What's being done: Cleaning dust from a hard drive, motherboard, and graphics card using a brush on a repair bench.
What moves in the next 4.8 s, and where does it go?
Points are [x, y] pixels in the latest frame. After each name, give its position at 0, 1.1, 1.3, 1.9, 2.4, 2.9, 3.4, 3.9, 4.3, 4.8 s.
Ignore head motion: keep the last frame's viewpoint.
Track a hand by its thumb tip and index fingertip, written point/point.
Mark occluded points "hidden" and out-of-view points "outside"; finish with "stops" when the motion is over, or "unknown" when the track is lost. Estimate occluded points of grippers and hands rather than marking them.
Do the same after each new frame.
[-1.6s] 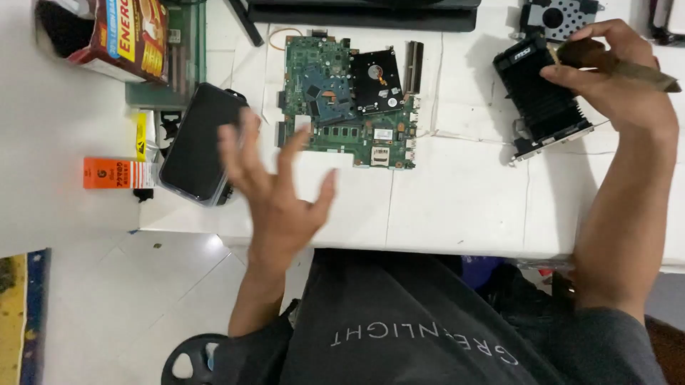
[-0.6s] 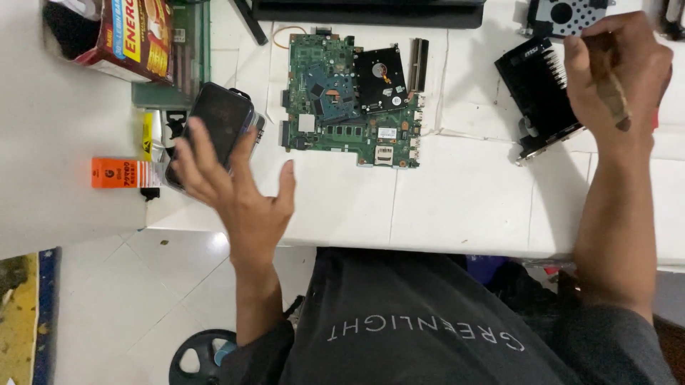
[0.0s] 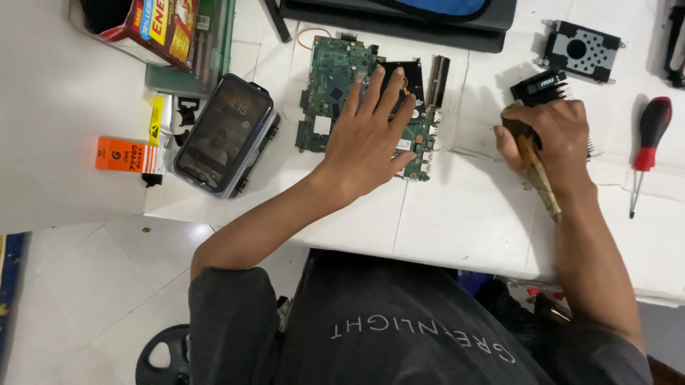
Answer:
wooden-handled brush: [532, 160] [514, 169] [513, 170] [506, 168] [496, 181] [496, 176] [491, 179] [493, 192] [491, 192] [488, 196]
black hard drive: [407, 81] [407, 81] [407, 81] [406, 96] [435, 142] [439, 180] [440, 187] [442, 177] stops
left hand: [414, 152]/[411, 98] [333, 143]/[284, 93] [401, 179]/[387, 106] [417, 131]/[412, 68] [435, 180]/[455, 110] [437, 215]/[457, 147] [437, 221]/[460, 154] [414, 213]/[447, 135] [250, 197]/[184, 158] [234, 180]/[167, 153]
right hand: [499, 125]/[508, 118] [478, 137]/[482, 134] [477, 139]/[481, 131] [467, 137]/[468, 126] [452, 155]/[451, 146] [443, 175]/[448, 169] [440, 180]/[444, 176] [438, 189]/[440, 183] [445, 185]/[448, 180] [442, 191]/[445, 190]

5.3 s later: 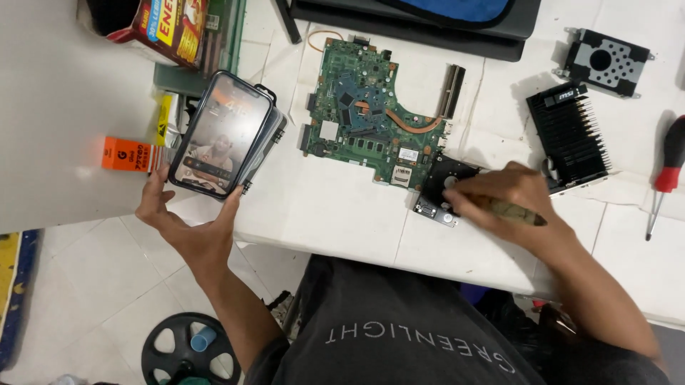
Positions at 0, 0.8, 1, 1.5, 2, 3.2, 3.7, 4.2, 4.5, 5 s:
wooden-handled brush: [500, 207] [509, 199] [511, 190] [499, 197] [495, 206] [506, 194] [500, 202] [498, 204] [492, 207] [493, 200]
left hand: [237, 188]/[161, 179] [237, 187]/[159, 177] [238, 187]/[156, 173] [238, 187]/[150, 165] [240, 187]/[153, 173] [238, 185]/[179, 181] [237, 185]/[167, 181] [242, 187]/[156, 162] [332, 298]/[329, 290] [388, 264]/[368, 263]
right hand: [447, 196]/[451, 191] [459, 184]/[460, 188] [465, 175]/[466, 181] [456, 190]/[462, 198] [447, 202]/[452, 203] [454, 191]/[460, 191] [449, 202]/[454, 200] [447, 196]/[456, 205] [447, 202]/[454, 210] [453, 197]/[459, 200]

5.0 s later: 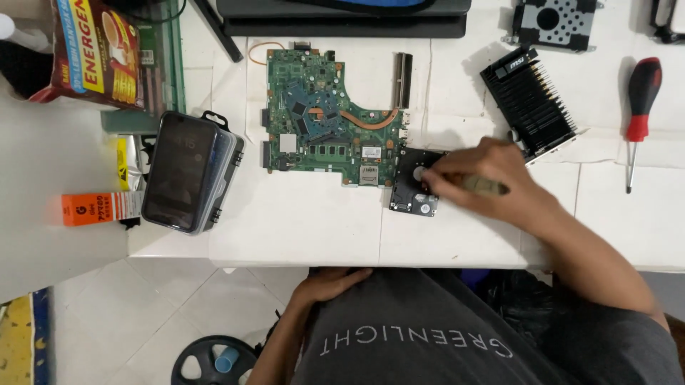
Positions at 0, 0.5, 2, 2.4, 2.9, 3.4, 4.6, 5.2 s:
wooden-handled brush: [467, 182] [470, 171] [460, 176] [459, 175] [464, 171] [467, 191] [466, 173] [506, 176]
left hand: [376, 262]/[362, 263] [377, 272]/[361, 268] [383, 269]/[366, 253] [386, 270]/[370, 253] [379, 292]/[371, 296] [406, 264]/[399, 253] [412, 218]/[426, 154] [407, 228]/[434, 155]
right hand: [426, 186]/[434, 187] [430, 169]/[439, 178] [418, 177]/[436, 192] [420, 175]/[437, 191] [423, 178]/[443, 196] [415, 195]/[427, 207] [427, 183]/[431, 167] [458, 181]/[458, 168]

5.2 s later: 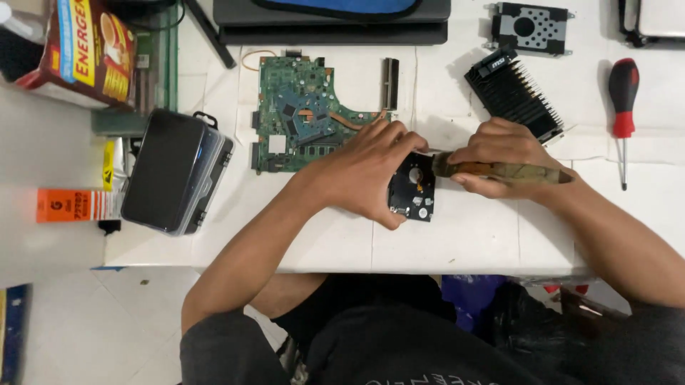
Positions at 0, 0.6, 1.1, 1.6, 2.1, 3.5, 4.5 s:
wooden-handled brush: [499, 170] [495, 163] [494, 166] [491, 164] [501, 153] [480, 190] [484, 171]
black hard drive: [413, 186] [443, 170] [444, 171] [438, 173] [436, 179] stops
left hand: [401, 226]/[424, 151] [428, 210]/[444, 133] [430, 212]/[443, 135] [420, 208]/[438, 131] [417, 219]/[430, 144] [416, 217]/[426, 145] [415, 219]/[424, 146]
right hand: [451, 178]/[450, 166] [447, 167]/[445, 158] [439, 181]/[431, 168] [436, 175]/[424, 165] [450, 148]/[446, 148] [428, 193]/[428, 190] [437, 165]/[433, 153]

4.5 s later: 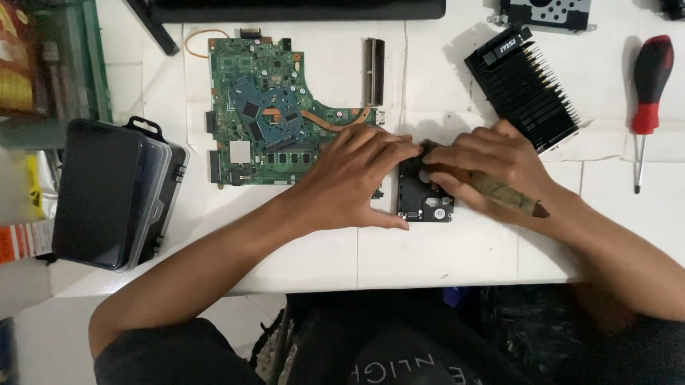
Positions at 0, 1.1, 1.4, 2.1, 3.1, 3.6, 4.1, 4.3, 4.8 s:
wooden-handled brush: [486, 185] [489, 195] [491, 191] [489, 200] [473, 234] [488, 195] [487, 205] [474, 226] [488, 186]
right hand: [431, 176]/[426, 162] [435, 194]/[439, 201] [442, 190]/[439, 197] [445, 191]/[450, 194] [430, 216]/[438, 228] [443, 179]/[452, 189] [431, 199]/[436, 203] [415, 219]/[416, 215] [432, 176]/[430, 168]

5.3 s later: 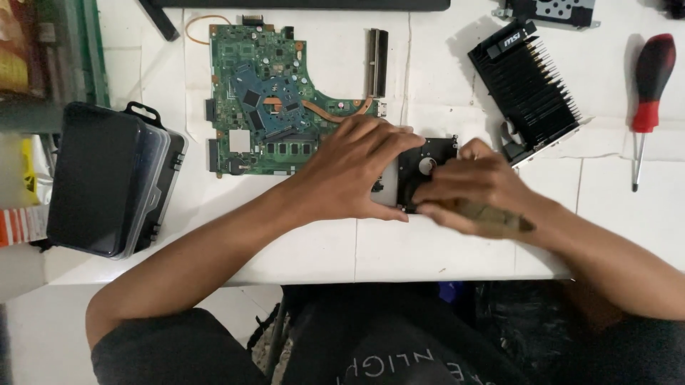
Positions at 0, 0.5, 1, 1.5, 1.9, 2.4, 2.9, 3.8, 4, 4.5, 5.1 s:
wooden-handled brush: [475, 212] [472, 219] [483, 193] [480, 214] [495, 185] [477, 228] [486, 200] [489, 190] [481, 210] [478, 214] [481, 206]
black hard drive: [426, 175] [423, 186] [426, 190] [425, 186] stops
left hand: [405, 227]/[420, 141] [401, 235]/[425, 154] [401, 237]/[424, 150] [403, 235]/[427, 149] [404, 237]/[417, 154] stops
right hand: [420, 212]/[415, 204] [411, 216]/[407, 202] [424, 184]/[421, 173] [422, 215]/[420, 206] [438, 169]/[440, 171] [417, 215]/[421, 217] [431, 188]/[441, 196] [431, 177]/[435, 183] [422, 210]/[424, 211] [421, 206]/[425, 206] [423, 195]/[423, 191]

